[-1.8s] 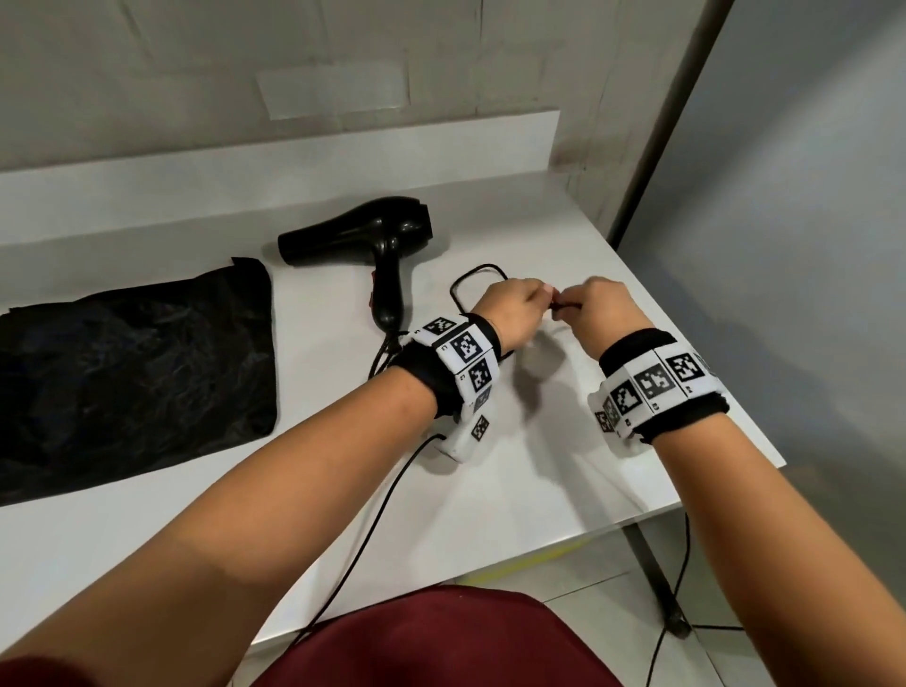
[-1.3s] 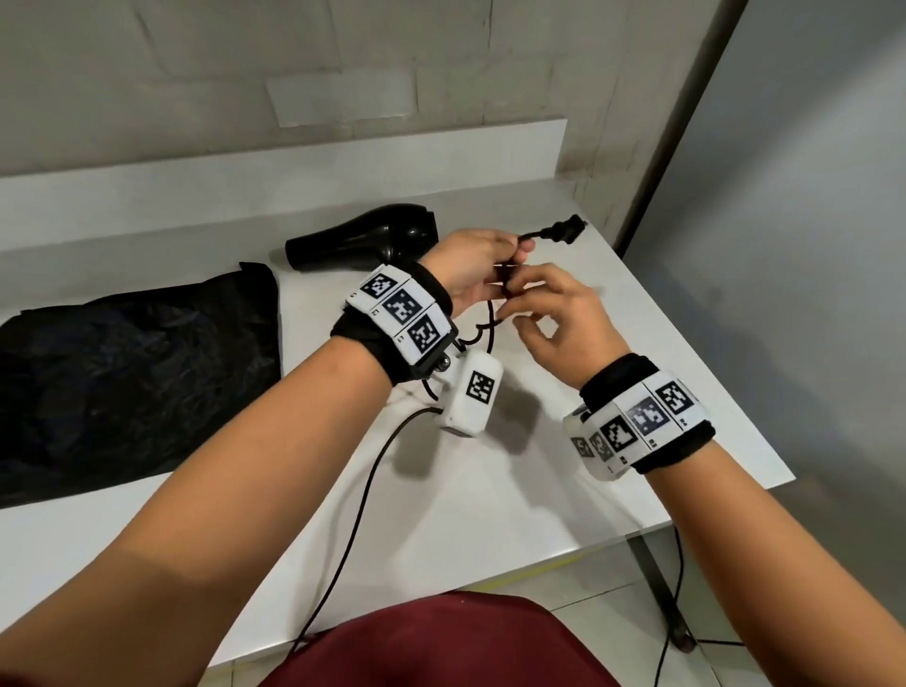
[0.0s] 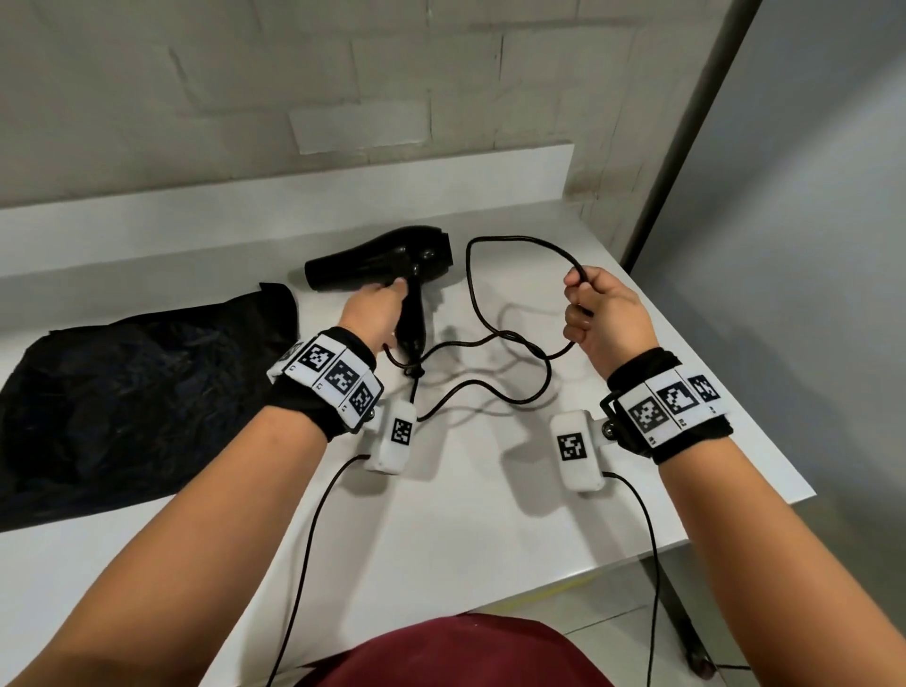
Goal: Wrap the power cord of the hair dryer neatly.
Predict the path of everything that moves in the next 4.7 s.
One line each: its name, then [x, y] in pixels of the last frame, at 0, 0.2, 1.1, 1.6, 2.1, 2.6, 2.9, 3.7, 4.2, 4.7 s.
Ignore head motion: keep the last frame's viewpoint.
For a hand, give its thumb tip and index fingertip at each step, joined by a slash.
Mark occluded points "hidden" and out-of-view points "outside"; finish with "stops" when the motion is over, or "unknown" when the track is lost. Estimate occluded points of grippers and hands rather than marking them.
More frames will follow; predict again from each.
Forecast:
black power cord with plug: [507, 337] [509, 341] [494, 330] [504, 321] [507, 321] [523, 326] [522, 326] [514, 343] [536, 339] [515, 335]
left hand: [401, 283]/[395, 293] [464, 273]/[450, 293] [441, 285]/[451, 297] [416, 291]/[433, 311] [415, 316]/[428, 306] [488, 322]/[481, 335] [490, 270]/[500, 287] [456, 256]/[472, 239] [549, 354]/[535, 356] [487, 324]/[494, 339]
right hand: [579, 298]/[569, 285] [552, 296]/[540, 292] [506, 334]/[489, 323] [597, 304]/[586, 301] [613, 330]/[595, 301] [589, 317]/[566, 286] [580, 316]/[564, 296] [555, 347]/[551, 318] [549, 323]/[552, 306] [576, 319]/[568, 325]

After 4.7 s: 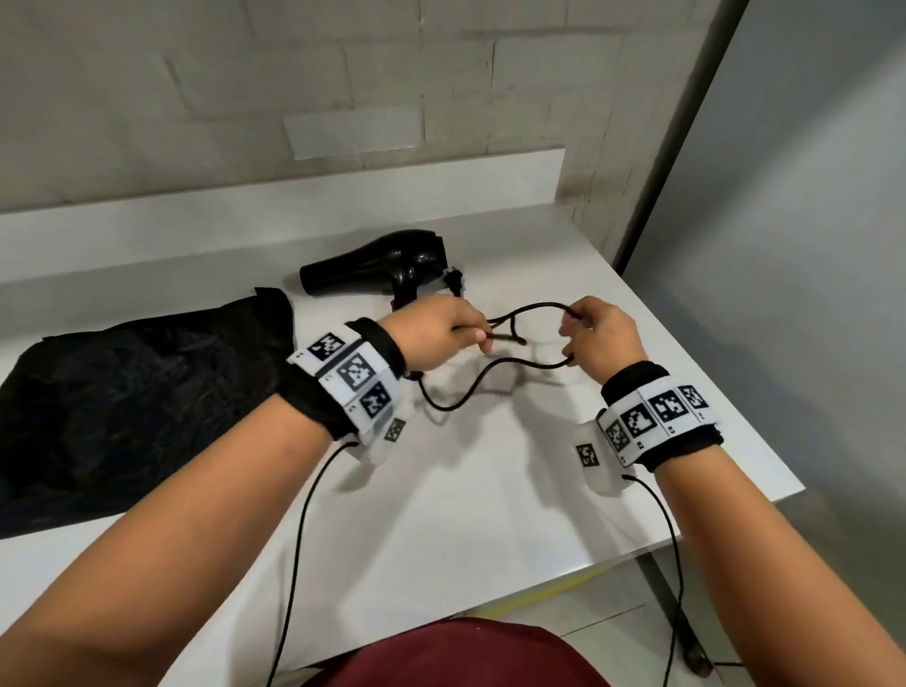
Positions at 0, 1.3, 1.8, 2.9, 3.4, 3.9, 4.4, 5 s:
black hair dryer: [395, 262] [395, 262] [395, 262] [395, 262] [395, 262] [392, 254] [435, 279] [439, 324]
black power cord with plug: [510, 336] [473, 396] [476, 402] [535, 349] [519, 345] [520, 296] [534, 214] [508, 167]
left hand: [482, 325]/[489, 340] [432, 401]/[433, 373] [428, 406]/[426, 397] [507, 288]/[502, 288] [481, 392]/[506, 372] [502, 255]/[492, 295] [502, 130]/[502, 180] [450, 126]/[479, 138]
right hand: [569, 320]/[561, 326] [553, 349]/[543, 358] [555, 353]/[545, 359] [581, 390]/[580, 400] [612, 371]/[601, 379] [550, 312]/[543, 306] [442, 305]/[439, 265] [423, 248]/[419, 224]

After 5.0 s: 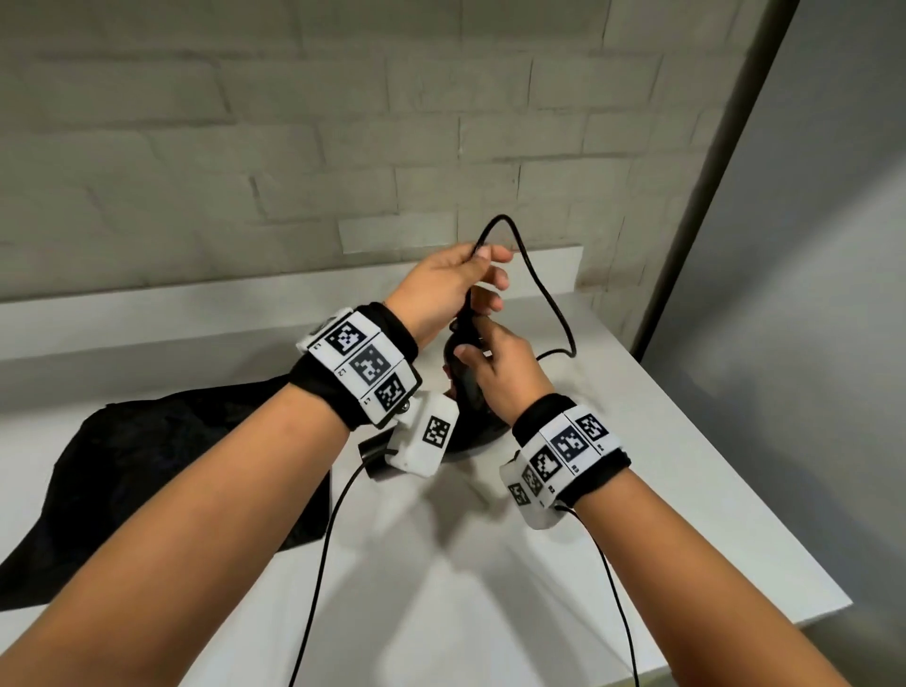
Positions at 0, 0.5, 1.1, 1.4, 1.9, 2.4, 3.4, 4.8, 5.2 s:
black power cord with plug: [537, 280] [515, 292] [485, 348] [491, 336] [508, 316] [517, 331] [493, 308] [478, 312] [490, 314]
left hand: [488, 247]/[512, 258] [461, 246]/[496, 244] [449, 244]/[457, 236] [467, 219]/[521, 281] [483, 253]/[502, 295] [520, 275]/[499, 295] [466, 266]/[501, 279] [449, 233]/[501, 309] [474, 246]/[520, 317]
right hand: [459, 342]/[455, 321] [521, 328]/[516, 295] [490, 352]/[478, 346] [482, 265]/[465, 265] [511, 271]/[497, 289] [530, 248]/[515, 262] [499, 327]/[493, 297] [465, 288]/[459, 288] [488, 273]/[484, 272]

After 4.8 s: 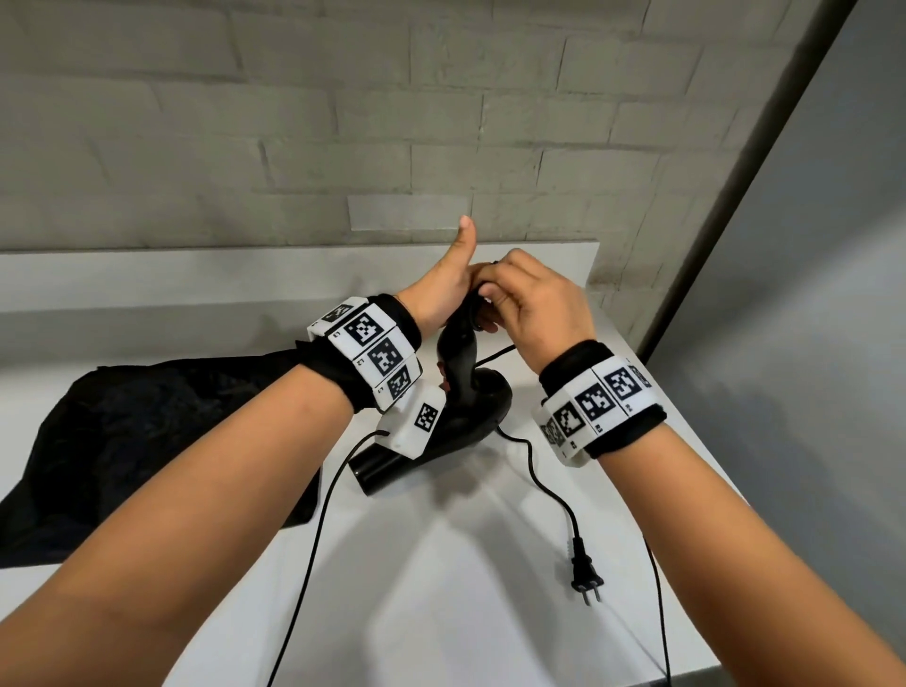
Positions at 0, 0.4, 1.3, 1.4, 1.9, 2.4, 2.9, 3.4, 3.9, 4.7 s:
black hair dryer: [457, 407] [461, 411] [469, 413] [469, 413] [469, 412] [462, 415] [466, 415] [466, 420] [461, 425] [455, 426]
black power cord with plug: [488, 305] [500, 307] [516, 319] [516, 320] [497, 285] [480, 302] [486, 305] [501, 307] [498, 294] [483, 285]
left hand: [464, 218]/[513, 303] [489, 233]/[532, 313] [526, 231]/[505, 286] [521, 232]/[495, 283] [464, 214]/[486, 249] [467, 238]/[500, 254] [497, 241]/[525, 284] [489, 243]/[521, 301] [481, 240]/[510, 281] [466, 225]/[472, 265]
right hand: [477, 279]/[470, 278] [502, 264]/[497, 262] [526, 250]/[518, 282] [528, 248]/[520, 280] [503, 332]/[495, 346] [500, 357]/[490, 350] [492, 302]/[490, 285] [525, 279]/[515, 307] [517, 279]/[498, 286] [542, 280]/[522, 309]

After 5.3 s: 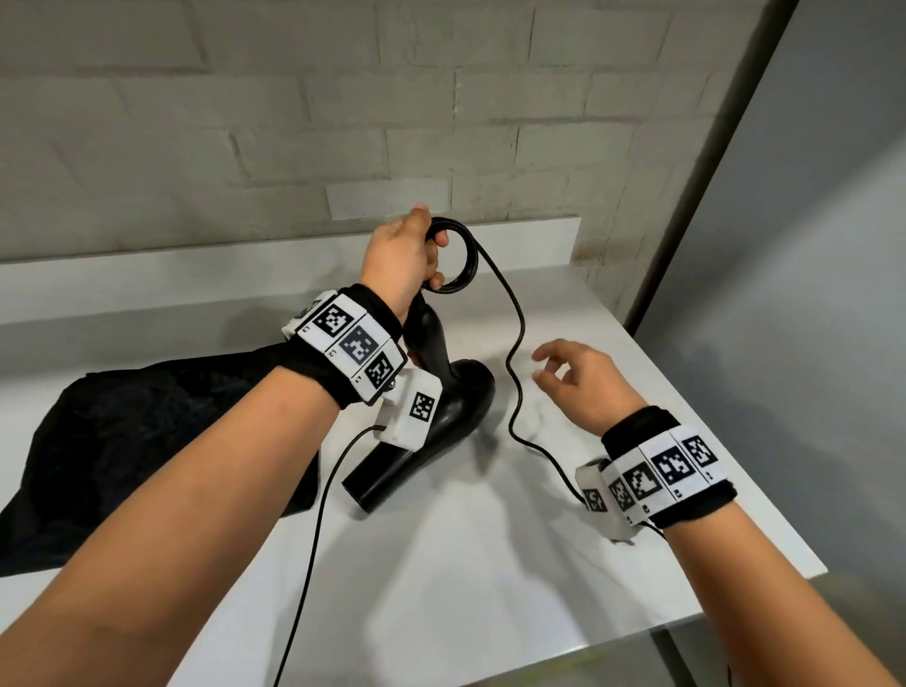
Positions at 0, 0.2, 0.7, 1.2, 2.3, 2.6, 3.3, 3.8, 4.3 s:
black power cord with plug: [456, 259] [458, 260] [457, 261] [474, 262] [496, 262] [483, 265] [488, 267] [476, 274] [473, 261]
left hand: [421, 206]/[439, 238] [422, 210]/[445, 241] [422, 211]/[444, 240] [433, 210]/[454, 248] [463, 218]/[483, 256] [454, 213]/[475, 258] [446, 210]/[471, 253] [447, 204]/[461, 256] [425, 195]/[444, 248]
right hand: [533, 368]/[530, 353] [552, 449]/[554, 432] [590, 516]/[580, 516] [555, 359]/[542, 356] [481, 284]/[467, 257] [481, 299]/[478, 315] [550, 227]/[515, 228] [478, 285]/[484, 260] [497, 301]/[488, 313]

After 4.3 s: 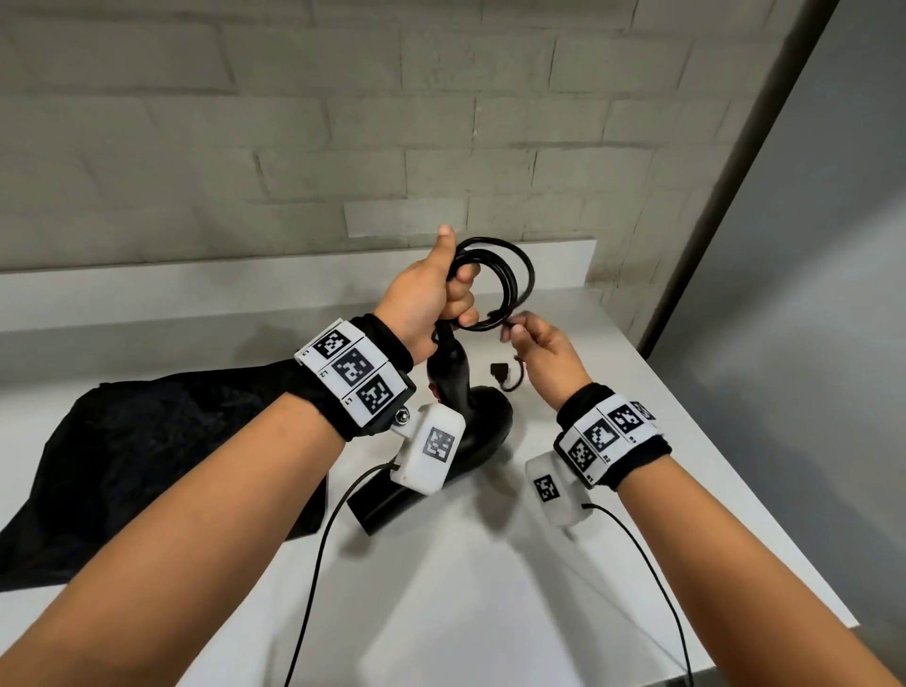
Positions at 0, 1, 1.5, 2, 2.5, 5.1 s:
black power cord with plug: [491, 286] [487, 291] [492, 303] [492, 310] [496, 309] [471, 298]
left hand: [446, 220]/[463, 275] [482, 268]/[463, 276] [495, 317]/[486, 293] [481, 254]/[488, 268] [488, 225]/[513, 300] [448, 225]/[465, 274]
right hand: [513, 326]/[504, 338] [482, 294]/[477, 302] [499, 283]/[482, 296] [502, 266]/[499, 281] [491, 220]/[492, 227] [529, 407]/[538, 398]

